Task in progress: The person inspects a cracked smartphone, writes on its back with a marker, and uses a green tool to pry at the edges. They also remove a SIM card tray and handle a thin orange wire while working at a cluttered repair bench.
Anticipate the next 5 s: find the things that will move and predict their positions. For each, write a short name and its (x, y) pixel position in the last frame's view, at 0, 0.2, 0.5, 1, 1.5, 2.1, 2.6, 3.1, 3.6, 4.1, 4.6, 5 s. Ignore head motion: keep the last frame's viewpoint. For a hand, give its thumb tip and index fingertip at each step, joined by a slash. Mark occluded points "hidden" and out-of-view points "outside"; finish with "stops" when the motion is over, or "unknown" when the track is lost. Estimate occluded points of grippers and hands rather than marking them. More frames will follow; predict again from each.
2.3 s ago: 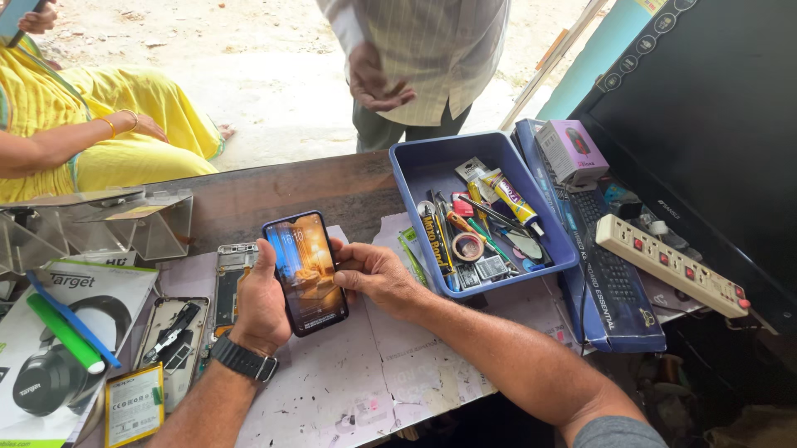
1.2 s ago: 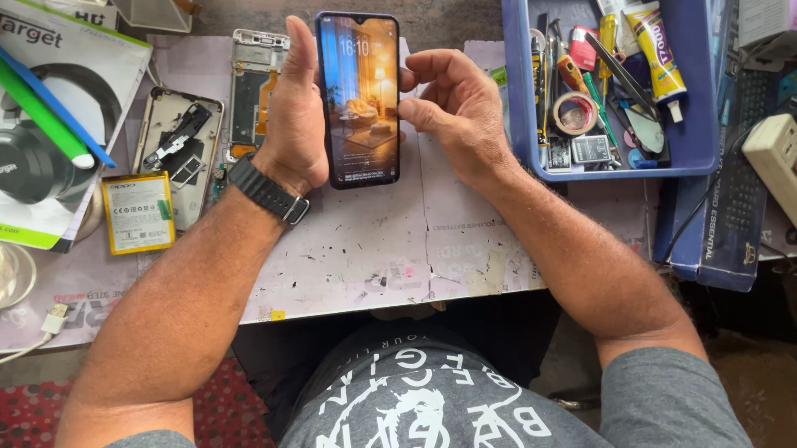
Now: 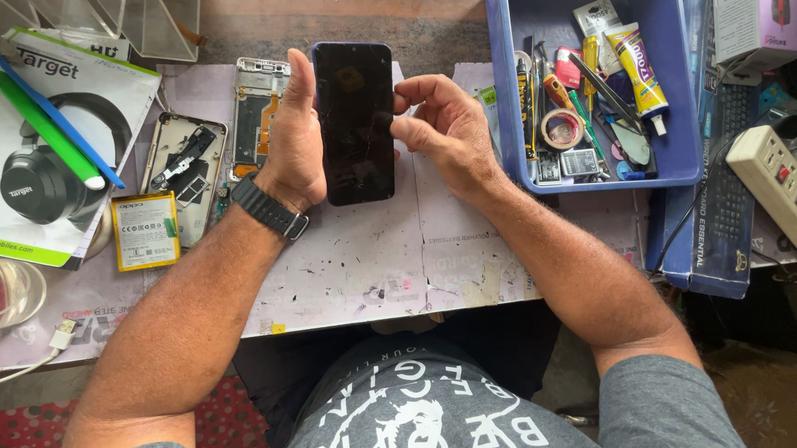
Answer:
left hand: (287, 61)/(377, 76) (286, 63)/(377, 76) (299, 65)/(381, 83) (289, 58)/(387, 77) (259, 47)/(390, 72) (276, 50)/(381, 80) (279, 59)/(380, 89) (276, 58)/(371, 72) (285, 59)/(378, 90) (287, 61)/(380, 91) (292, 64)/(384, 92) (292, 60)/(381, 83)
right hand: (395, 122)/(398, 88) (384, 157)/(396, 91) (410, 99)/(395, 92) (429, 94)/(397, 96) (436, 87)/(397, 96) (437, 83)/(397, 99) (433, 93)/(397, 100) (378, 187)/(378, 139) (395, 146)/(411, 56) (393, 154)/(400, 69) (401, 148)/(401, 73) (405, 143)/(403, 71)

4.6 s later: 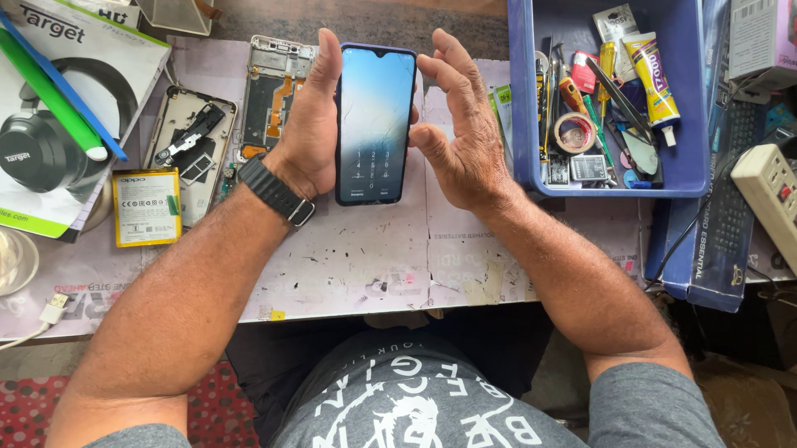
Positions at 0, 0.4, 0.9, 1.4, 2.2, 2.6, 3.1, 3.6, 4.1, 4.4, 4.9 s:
blue-purple Vivo smartphone: (375, 124) (375, 122) (355, 104) (345, 92) (346, 92) (347, 93) (348, 92) (347, 94) (347, 94) (348, 94) (376, 111)
left hand: (316, 42)/(406, 79) (316, 38)/(403, 70) (277, 25)/(381, 62) (256, 24)/(357, 51) (270, 27)/(359, 50) (270, 32)/(360, 52) (271, 31)/(361, 50) (268, 29)/(361, 51) (269, 32)/(361, 50) (271, 30)/(363, 52) (326, 48)/(406, 69)
right hand: (420, 139)/(423, 61) (425, 134)/(425, 59) (462, 127)/(421, 99) (515, 75)/(410, 83) (510, 71)/(448, 92) (511, 71)/(448, 94) (506, 73)/(445, 96) (509, 72)/(447, 99) (507, 72)/(445, 100) (509, 72)/(445, 99) (512, 70)/(452, 93)

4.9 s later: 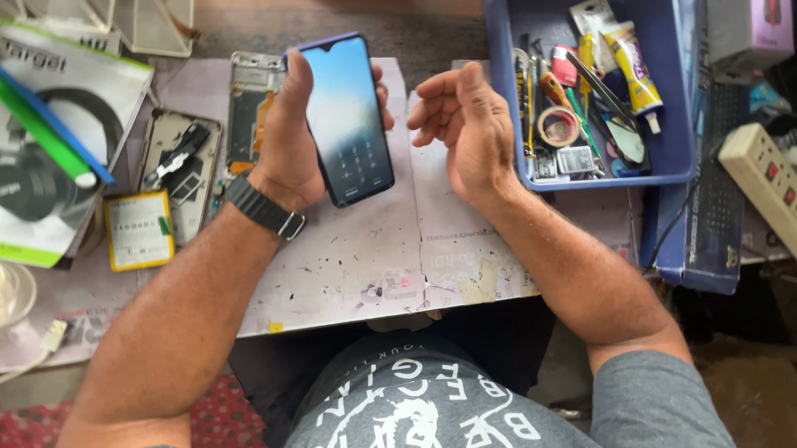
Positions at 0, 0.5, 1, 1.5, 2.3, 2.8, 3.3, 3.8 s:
blue-purple Vivo smartphone: (344, 119) (345, 122) (337, 123) (324, 162) (380, 206) (353, 288) stops
wooden drawer: hidden hidden hidden hidden hidden (122, 349) (161, 347) (206, 376)
left hand: (287, 60)/(374, 75) (293, 61)/(362, 68) (295, 50)/(345, 64) (323, 73)/(384, 149) (350, 95)/(351, 97) (295, 371)/(285, 372) (121, 369)/(141, 358) (131, 424)/(160, 409)
right hand: (478, 71)/(423, 95) (395, 135)/(400, 101) (416, 135)/(390, 114) (392, 163)/(392, 92) (397, 153)/(398, 139) (384, 220)/(394, 210) (384, 235)/(400, 222) (423, 246)/(425, 245)

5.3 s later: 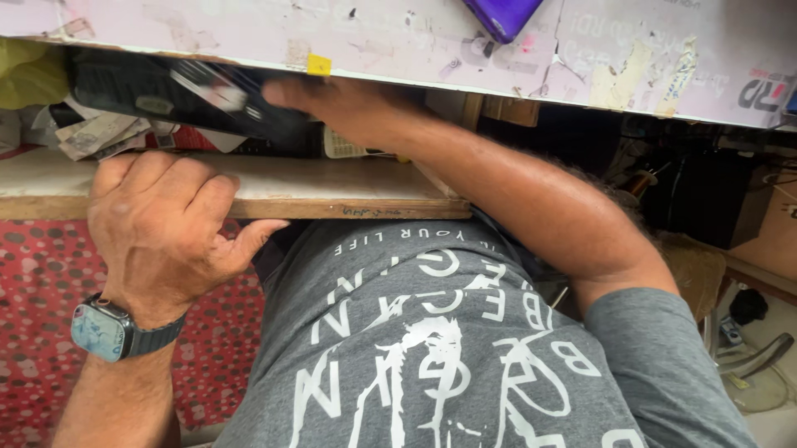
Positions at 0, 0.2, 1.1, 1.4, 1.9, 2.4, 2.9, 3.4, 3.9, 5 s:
wooden drawer: (199, 162) (200, 163) (189, 165) (193, 175) (163, 171) (313, 141) stops
white marker with red end: hidden hidden hidden hidden hidden (409, 189) (769, 134) hidden outside outside
red marker cap: hidden hidden hidden hidden hidden (388, 185) (601, 123) outside outside outside
white keypad phone: (347, 146) (347, 146) (352, 107) hidden hidden hidden hidden hidden hidden hidden
left hand: (288, 219)/(226, 190) (281, 217)/(223, 192) (295, 217)/(217, 204) (273, 231)/(229, 207) (274, 245)/(233, 207) (372, 232)/(356, 178) (577, 150)/(567, 131) outside outside outside
right hand: (266, 94)/(271, 53) (337, 104)/(340, 56) (369, 153)/(372, 154) (340, 154)/(343, 162) (337, 144)/(341, 148) (438, 205)/(424, 185) outside/(764, 101) outside outside outside

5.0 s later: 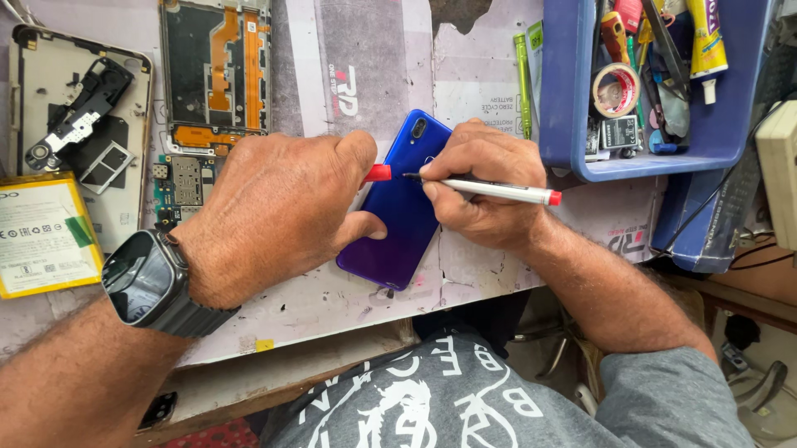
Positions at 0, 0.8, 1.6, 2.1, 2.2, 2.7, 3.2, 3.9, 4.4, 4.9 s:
wooden drawer: (261, 380) (261, 380) (261, 380) (261, 380) (261, 380) (261, 380) (261, 380) (162, 420) (147, 381) hidden
white marker with red end: (486, 189) (492, 195) (483, 192) (483, 189) (487, 188) (580, 363) outside hidden hidden hidden
red marker cap: (379, 173) (384, 175) (384, 175) (381, 174) (381, 176) (441, 291) outside hidden hidden hidden
left hand: (381, 236)/(353, 172) (384, 233)/(358, 173) (380, 234)/(354, 176) (382, 235)/(355, 176) (382, 236)/(356, 176) (421, 307)/(421, 294) outside (225, 442)/(120, 416) (204, 377)/(44, 407) (338, 378)/(295, 358)
right hand: (431, 180)/(433, 174) (435, 181)/(439, 176) (429, 178)/(434, 171) (432, 177)/(439, 166) (440, 173)/(444, 165) (528, 334)/(546, 335) outside (431, 398)/(448, 389) (438, 332)/(472, 317) (436, 315)/(464, 306)

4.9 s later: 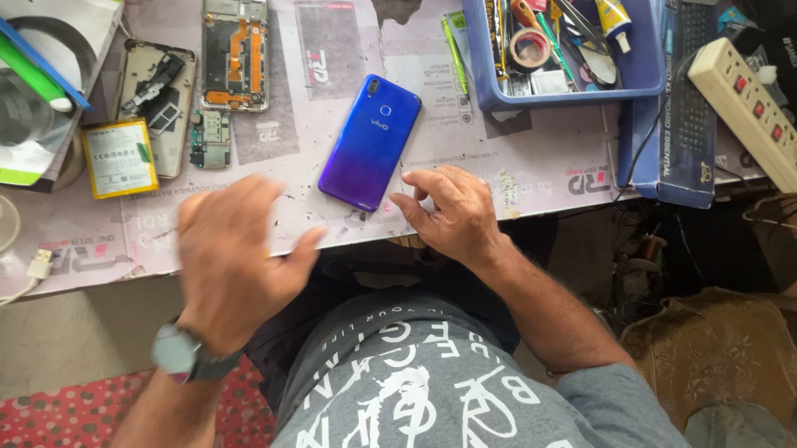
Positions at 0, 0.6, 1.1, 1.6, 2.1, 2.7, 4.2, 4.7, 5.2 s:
blue-purple Vivo smartphone: (370, 143) (370, 143) (369, 140) (371, 136) (380, 145) (426, 144) (399, 124) (409, 109) (404, 67)
left hand: (313, 238)/(272, 199) (396, 112)/(348, 81) (401, 166)/(341, 113) (392, 161)/(335, 120) (394, 156)/(367, 136) (426, 157)/(430, 152) (415, 165)/(390, 94) (416, 150)/(393, 81) (395, 49)/outside
right hand: (393, 197)/(410, 179) (414, 185)/(427, 173) (412, 186)/(426, 170) (422, 184)/(433, 170) (409, 190)/(425, 158) (424, 198)/(449, 152) (439, 193)/(424, 132) (444, 178)/(425, 124) (440, 124)/(416, 78)

